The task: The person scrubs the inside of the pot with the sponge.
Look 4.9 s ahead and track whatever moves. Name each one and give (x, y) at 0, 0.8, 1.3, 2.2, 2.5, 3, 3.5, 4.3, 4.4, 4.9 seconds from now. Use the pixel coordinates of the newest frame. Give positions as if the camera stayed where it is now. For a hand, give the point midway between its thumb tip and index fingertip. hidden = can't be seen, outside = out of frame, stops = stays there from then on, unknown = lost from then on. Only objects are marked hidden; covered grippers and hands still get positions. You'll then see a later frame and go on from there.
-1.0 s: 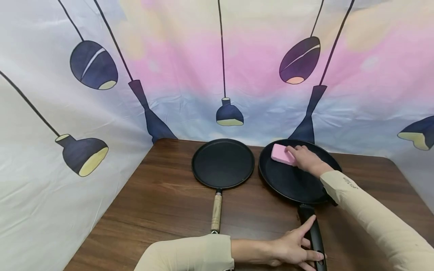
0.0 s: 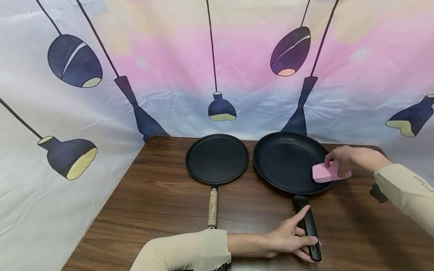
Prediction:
pink sponge: (328, 172) (271, 163) (278, 145) (291, 167) (296, 175) (274, 165) (282, 147) (289, 179) (289, 179) (287, 148)
right hand: (331, 174) (271, 166) (279, 148) unknown

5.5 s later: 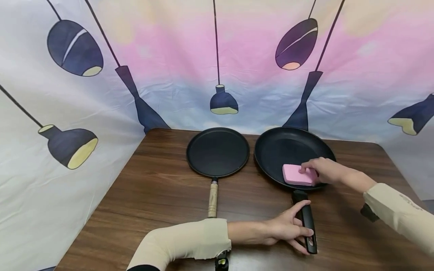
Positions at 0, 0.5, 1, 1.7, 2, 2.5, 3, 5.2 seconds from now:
pink sponge: (299, 175) (295, 151) (297, 150) (301, 169) (301, 160) (301, 152) (305, 171) (326, 175)
right hand: (302, 176) (297, 153) (298, 154) (303, 173) (302, 164) (304, 155) (306, 177) (330, 176)

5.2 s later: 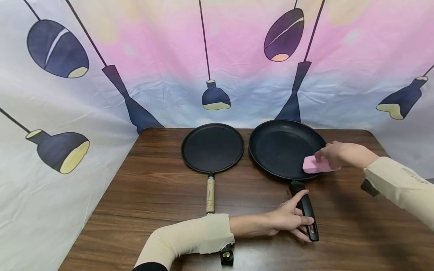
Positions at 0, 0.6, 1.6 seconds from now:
pink sponge: (319, 164) (272, 159) (283, 128)
right hand: (322, 165) (272, 165) (283, 127)

